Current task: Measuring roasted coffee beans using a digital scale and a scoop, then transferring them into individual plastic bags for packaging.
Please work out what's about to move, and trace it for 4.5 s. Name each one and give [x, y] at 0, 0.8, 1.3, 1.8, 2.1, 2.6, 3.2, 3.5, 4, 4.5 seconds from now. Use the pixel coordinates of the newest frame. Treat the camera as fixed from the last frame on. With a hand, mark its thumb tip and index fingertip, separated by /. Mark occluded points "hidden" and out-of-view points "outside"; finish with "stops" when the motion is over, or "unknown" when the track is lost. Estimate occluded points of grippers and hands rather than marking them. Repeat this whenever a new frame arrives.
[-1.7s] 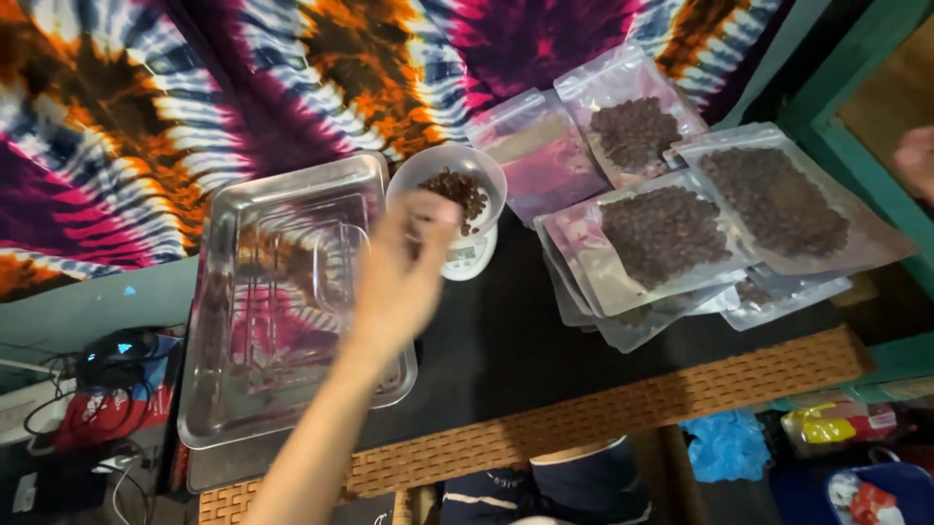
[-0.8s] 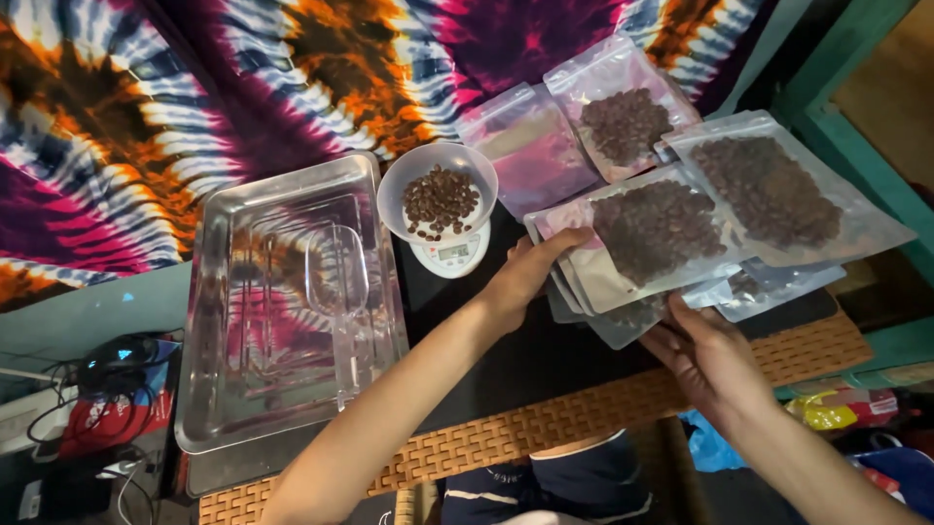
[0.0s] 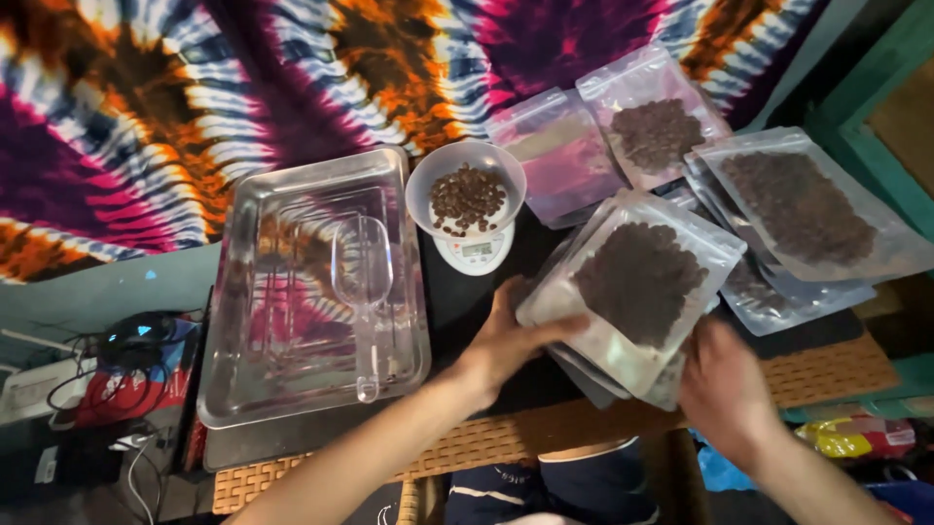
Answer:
stack of filled coffee bean pouches: [633, 292] [604, 306] [602, 316] [324, 223] [240, 221] [260, 219] [278, 221] stops
left hand: [582, 324]/[522, 280] [568, 341]/[525, 274] [574, 348]/[527, 286] [318, 259]/[305, 230] [208, 208]/[235, 232] [239, 204]/[232, 227] [244, 233]/[214, 238] [244, 231]/[211, 231] [259, 219]/[218, 196] [445, 247]/[432, 260]
right hand: [697, 316]/[664, 300] [638, 312]/[614, 298] [617, 348]/[632, 287] [303, 232]/[357, 180] [211, 211]/[296, 209] [238, 201]/[314, 210] [287, 206]/[321, 207] [297, 196]/[324, 193] [363, 245]/[370, 209] [552, 239]/[556, 205]

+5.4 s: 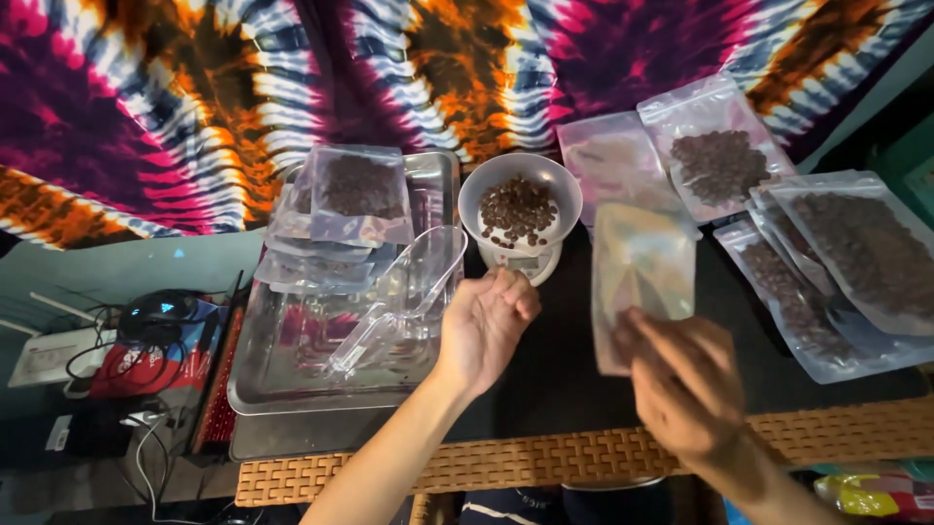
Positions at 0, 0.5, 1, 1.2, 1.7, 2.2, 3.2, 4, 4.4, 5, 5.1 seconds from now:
clear zip pouch: [644, 287] [553, 350] [582, 385] [581, 392] [563, 412] [572, 425] [565, 404] [563, 400] stops
translucent plastic bowl: [520, 204] [520, 204] [520, 204] [520, 204] [520, 204] [520, 204] [536, 197] [560, 239] [568, 245] stops
portion of roasted coffee beans: [518, 211] [518, 211] [518, 211] [518, 211] [518, 211] [518, 211] [532, 201] [552, 279] stops
left hand: [495, 279]/[495, 293] [530, 281]/[534, 308] [598, 321]/[584, 334] [590, 335]/[572, 348] [566, 349]/[541, 374] [564, 362]/[578, 352] [569, 342]/[562, 338] [567, 336]/[564, 326] stops
right hand: [622, 348]/[631, 349] [571, 383]/[572, 349] [589, 307]/[586, 302] [593, 318]/[602, 321] [573, 347]/[576, 345] [568, 348]/[571, 352] [572, 234]/[586, 187] [610, 279]/[633, 214] [618, 281]/[650, 224] [622, 280]/[656, 230] [620, 280]/[655, 231]

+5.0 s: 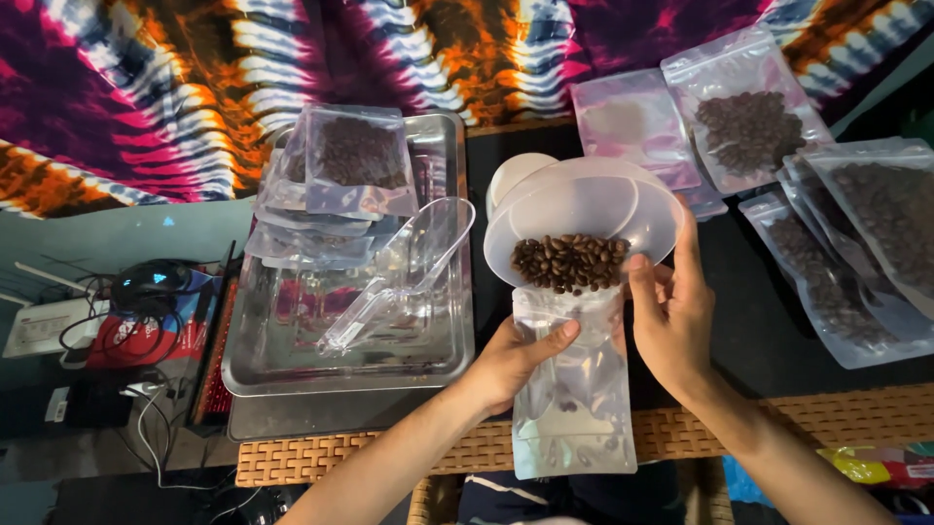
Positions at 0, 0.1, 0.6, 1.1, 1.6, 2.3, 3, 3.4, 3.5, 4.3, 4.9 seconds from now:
clear zip pouch: [572, 382] [572, 382] [573, 382] [575, 383] [573, 383] [574, 382] [573, 381] [573, 380] [574, 379] [576, 384] [574, 363]
translucent plastic bowl: [582, 225] [582, 224] [586, 227] [592, 231] [595, 237] [610, 280] [557, 136] [540, 164] [543, 164] [536, 171] [536, 171]
portion of roasted coffee beans: [569, 262] [569, 262] [570, 266] [577, 272] [577, 280] [575, 383] [576, 384] [576, 386] [577, 385] [577, 385] [571, 370]
left hand: [582, 317]/[579, 308] [581, 316]/[578, 309] [580, 315]/[578, 306] [584, 318]/[580, 308] [583, 318]/[582, 306] [585, 332]/[578, 300] [578, 324]/[579, 316] [578, 324]/[580, 316] [578, 324]/[580, 318] [573, 317]/[574, 328] [565, 294]/[560, 308]
right hand: [643, 260]/[683, 205] [640, 260]/[682, 207] [641, 263]/[683, 209] [648, 264]/[691, 211] [654, 272]/[702, 226] [676, 291]/[748, 265] [608, 181]/[644, 100] [583, 197]/[609, 132] [583, 197]/[612, 135] [616, 184]/[641, 149] [610, 300]/[627, 316]

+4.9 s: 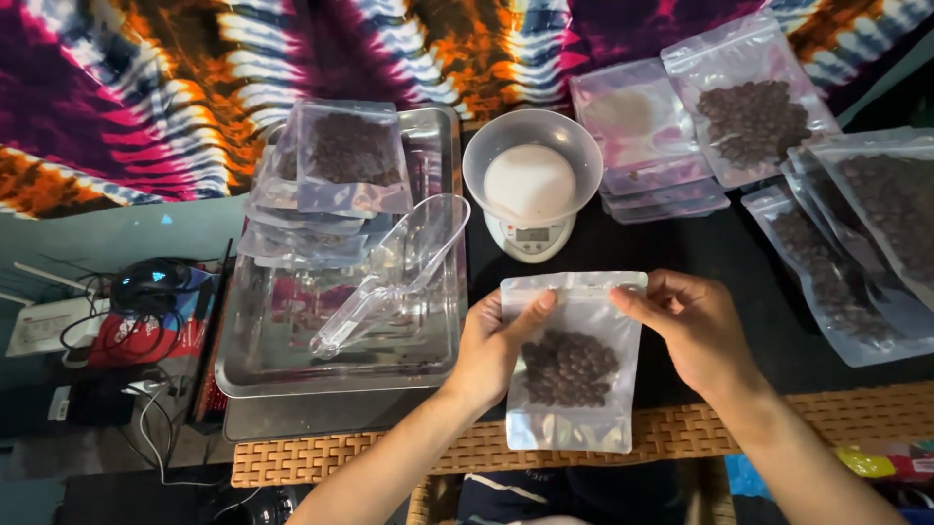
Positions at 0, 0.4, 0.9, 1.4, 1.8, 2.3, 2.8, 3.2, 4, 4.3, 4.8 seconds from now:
clear zip pouch: [572, 362] [571, 362] [569, 347] [586, 323] [389, 158] [312, 143] [299, 148] [302, 143] [309, 143] [308, 140] [334, 143]
portion of roasted coffee beans: [569, 369] [569, 370] [565, 360] [582, 346] [403, 213] [320, 162] [314, 155] [307, 149] [314, 153] [313, 150] [344, 153]
clear plastic scoop: [398, 271] [398, 271] [398, 271] [398, 271] [398, 271] [398, 271] [396, 264] [393, 270] [415, 225] stops
left hand: [562, 292]/[557, 306] [585, 297]/[567, 310] [535, 270]/[552, 305] [561, 329]/[559, 297] [371, 186]/[358, 166] [287, 137]/[255, 109] [374, 179]/[353, 133] [386, 219]/[380, 189] [354, 201]/[336, 171] [371, 203]/[339, 170] [379, 194]/[356, 169]
right hand: [609, 297]/[627, 313] [574, 299]/[591, 311] [578, 284]/[592, 287] [618, 264]/[618, 272] [593, 272]/[568, 245] [496, 324]/[485, 299] [390, 321]/[355, 285] [388, 293]/[377, 294] [417, 237]/[418, 232] [419, 220]/[419, 218] [416, 205]/[416, 189]

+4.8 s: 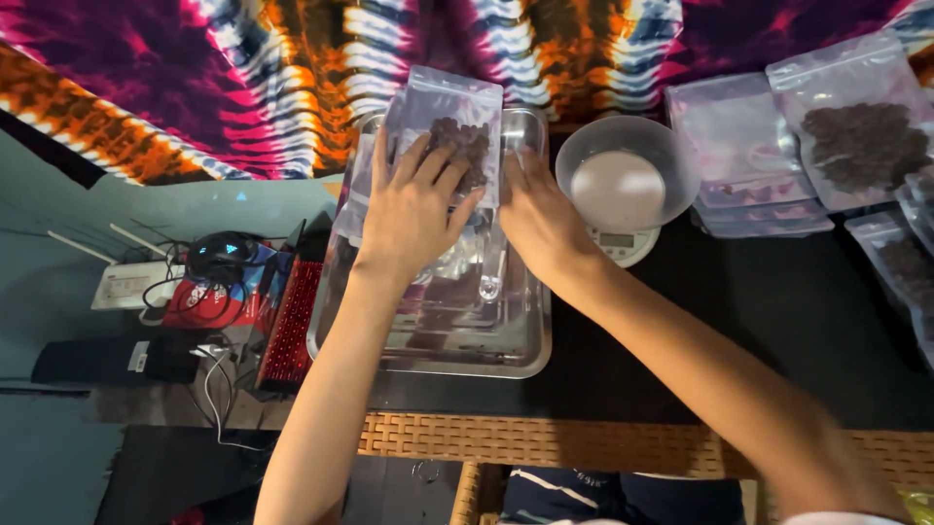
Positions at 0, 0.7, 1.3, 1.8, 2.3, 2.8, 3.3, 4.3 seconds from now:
clear zip pouch: [448, 139] [474, 150] stops
portion of roasted coffee beans: [458, 149] [488, 164] stops
clear plastic scoop: [499, 226] hidden hidden hidden hidden [514, 238] stops
left hand: [486, 190]/[465, 164] [583, 360]/[561, 291] [588, 360]/[562, 287] [555, 284]/[549, 238] [556, 280]/[546, 241] [542, 270]/[554, 259] [482, 274]/[475, 272] [558, 185]/[550, 176]
right hand: [511, 204]/[512, 188] [604, 278]/[593, 256] [605, 271]/[592, 253] [552, 274]/[543, 232] [559, 364]/[547, 345] [582, 316]/[573, 296] [522, 282]/[510, 259] [662, 267]/[658, 244]

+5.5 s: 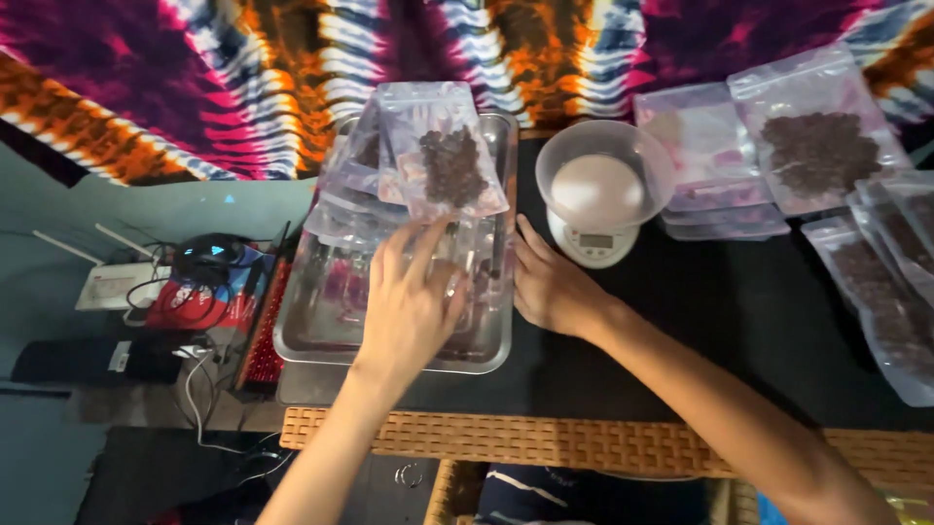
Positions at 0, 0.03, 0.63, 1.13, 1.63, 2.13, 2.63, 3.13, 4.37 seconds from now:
left hand: [466, 278]/[454, 272] [460, 288]/[449, 282] [462, 308]/[458, 303] [500, 310]/[489, 296] [514, 364]/[518, 323] [497, 356]/[515, 321] [492, 354]/[507, 320] [494, 354]/[506, 321] [560, 292]/[547, 255]
right hand: [506, 281]/[496, 251] [502, 281]/[492, 251] [511, 402]/[491, 368] [509, 263]/[498, 214] [501, 340]/[504, 302] [523, 367]/[507, 326] [474, 276]/[474, 225] [489, 250]/[489, 211] [625, 247]/[640, 242]

